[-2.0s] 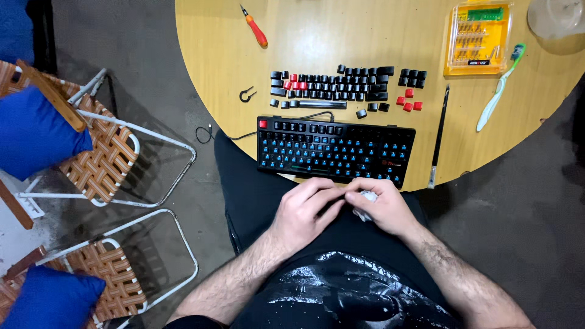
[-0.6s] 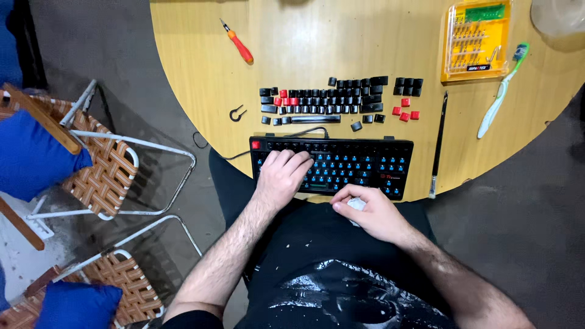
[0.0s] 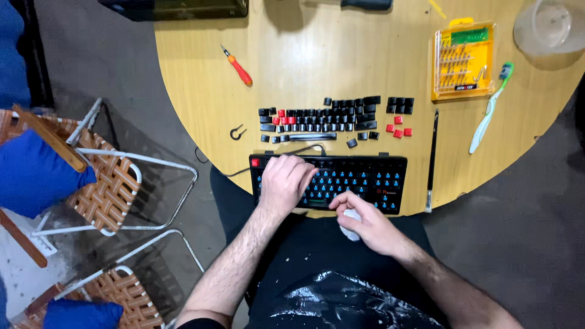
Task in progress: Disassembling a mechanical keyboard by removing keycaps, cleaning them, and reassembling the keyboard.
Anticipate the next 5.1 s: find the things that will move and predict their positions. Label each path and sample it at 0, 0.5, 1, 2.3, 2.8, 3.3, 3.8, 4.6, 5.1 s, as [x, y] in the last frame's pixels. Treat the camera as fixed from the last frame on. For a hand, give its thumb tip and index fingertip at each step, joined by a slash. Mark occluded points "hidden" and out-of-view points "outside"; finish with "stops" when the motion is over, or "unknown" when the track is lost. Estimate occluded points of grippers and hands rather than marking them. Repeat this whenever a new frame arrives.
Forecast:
white cleaning wipe: [350, 225] [351, 221] [353, 218] [342, 258] [354, 259] [339, 256] [357, 264] [341, 248] [349, 258]
black keycap: [327, 101] hidden hidden hidden hidden hidden [336, 251] hidden hidden
left hand: [314, 169]/[312, 168] [329, 103]/[329, 97] [324, 93]/[322, 91] [339, 248]/[321, 239] [337, 244]/[322, 240] [348, 257]/[327, 245] [344, 251]/[327, 240] [342, 252]/[326, 231] [346, 254]/[326, 234]
right hand: [338, 217]/[332, 212] [344, 209]/[335, 212] [356, 214]/[339, 202] [335, 269]/[329, 251] [340, 267]/[346, 258] [345, 260]/[330, 253] [342, 266]/[348, 256] [338, 265]/[326, 250] [339, 268]/[344, 263]

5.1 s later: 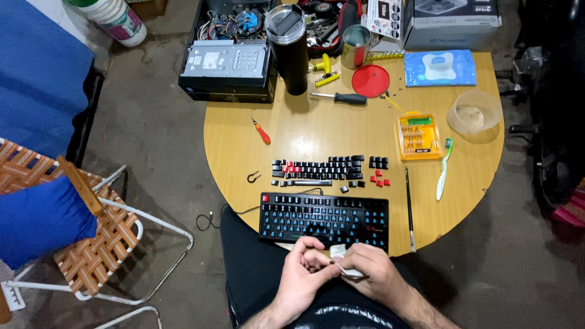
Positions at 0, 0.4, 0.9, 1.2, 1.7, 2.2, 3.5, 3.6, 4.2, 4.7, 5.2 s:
white cleaning wipe: [344, 261] [349, 250] [343, 260] [352, 267] [338, 269] [371, 259] [360, 257] [361, 254] [354, 255] stops
black keycap: hidden [335, 260] [334, 262] [333, 264] [333, 258] [332, 253] [337, 254] [335, 252] [333, 249] hidden hidden
left hand: [341, 269]/[323, 250] [338, 267]/[328, 259] [343, 272]/[325, 250] [339, 270]/[324, 257] [337, 270]/[336, 261] [342, 257]/[332, 248] [335, 255]/[342, 242] [336, 255]/[335, 240] [332, 250]/[334, 250] [320, 212]/[320, 212] [318, 211]/[320, 211]
right hand: [335, 271]/[339, 267] [348, 258]/[344, 247] [338, 273]/[343, 270] [339, 274]/[357, 274] [336, 280]/[325, 267] [350, 256]/[364, 269] [342, 257]/[343, 266] [341, 255]/[343, 265] [337, 254]/[330, 255] stops

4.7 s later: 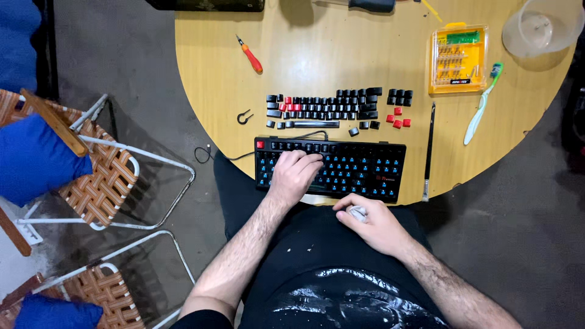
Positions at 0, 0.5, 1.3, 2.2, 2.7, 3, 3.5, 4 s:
white cleaning wipe: [356, 213] [355, 211] [355, 210] [366, 178] [366, 173] [358, 184] [343, 230] [358, 215]
black keycap: [339, 92] [339, 92] [339, 92] [330, 118] [324, 134] [343, 220] [336, 215] [329, 209]
left hand: [320, 162]/[321, 163] [319, 161]/[320, 160] [319, 163]/[320, 162] [337, 92]/[337, 90] [345, 134]/[350, 125] [338, 216]/[341, 206] [337, 221]/[318, 212] [330, 211]/[323, 205]
right hand: [340, 213]/[334, 211] [339, 214]/[334, 213] [339, 213]/[333, 212] [356, 180]/[354, 175] [360, 179]/[364, 164] [359, 186]/[353, 178] [335, 225]/[343, 226] [342, 219]/[343, 208]

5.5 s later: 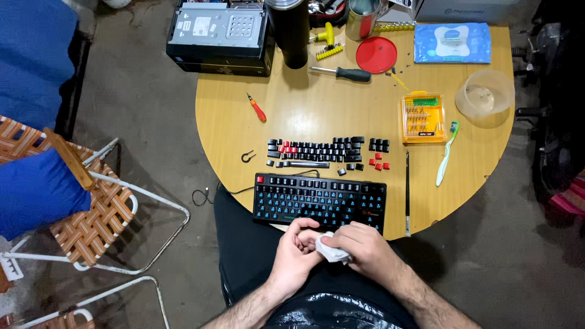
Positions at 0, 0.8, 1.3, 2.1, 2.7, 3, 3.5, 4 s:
white cleaning wipe: [332, 249] [346, 235] [333, 260] [349, 218] [337, 249] [335, 252] [357, 236] [350, 235]
left hand: [332, 251]/[319, 228] [325, 241]/[322, 233] [335, 261]/[333, 226] [328, 240]/[323, 226] [331, 248]/[330, 236] [331, 254]/[331, 242] [329, 238]/[327, 225] [329, 234]/[332, 223]
right hand: [328, 249]/[325, 241] [330, 246]/[335, 226] [338, 263]/[326, 256] [345, 224]/[344, 213] [331, 245]/[324, 242] [331, 249]/[321, 245] [342, 228]/[346, 242] [335, 232]/[331, 237]

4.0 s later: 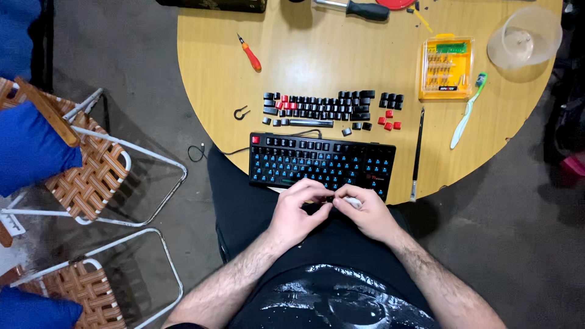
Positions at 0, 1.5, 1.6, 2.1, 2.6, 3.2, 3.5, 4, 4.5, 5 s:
white cleaning wipe: [352, 203] [346, 202] [346, 201] [349, 197] [349, 200] [360, 182] [329, 209] [338, 229] [341, 206] [337, 224]
black keycap: [330, 198] hidden hidden hidden hidden hidden [320, 158] stops
black keycap: [342, 94] [342, 94] [342, 94] hidden hidden [342, 181] hidden hidden hidden hidden
left hand: [330, 203]/[333, 192] [320, 163]/[319, 163] [326, 162]/[323, 162] [342, 91]/[338, 94] [339, 92]/[335, 88] [341, 182]/[345, 175] [327, 213]/[318, 191] [335, 224]/[321, 203] [332, 212]/[334, 198] [338, 223]/[327, 196]
right hand: [336, 199]/[332, 205] [331, 207]/[327, 200] [331, 205]/[328, 200] [332, 200]/[331, 197] [346, 193]/[333, 193] [357, 181]/[359, 176] [329, 223]/[316, 202] [334, 228]/[326, 217] [350, 211]/[344, 201] [336, 221]/[340, 218]

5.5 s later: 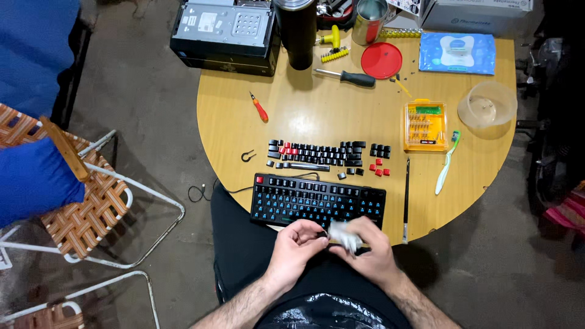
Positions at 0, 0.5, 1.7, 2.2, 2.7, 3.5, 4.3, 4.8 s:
white cleaning wipe: [345, 237] [331, 245] [329, 247] [349, 232] [337, 248] [346, 237] [342, 241] [341, 241]
left hand: [327, 241]/[322, 231] [331, 251]/[321, 221] [332, 256]/[320, 229] [328, 247]/[327, 229] [325, 245]/[324, 231] [325, 231]/[330, 221] [325, 202]/[327, 202] [324, 203]/[328, 203]
right hand: [331, 251]/[340, 232] [330, 244]/[328, 244] [330, 246]/[328, 248] [341, 237]/[347, 223] [329, 256]/[333, 246] [333, 235]/[333, 230] [329, 242]/[330, 242] [329, 242]/[330, 242]

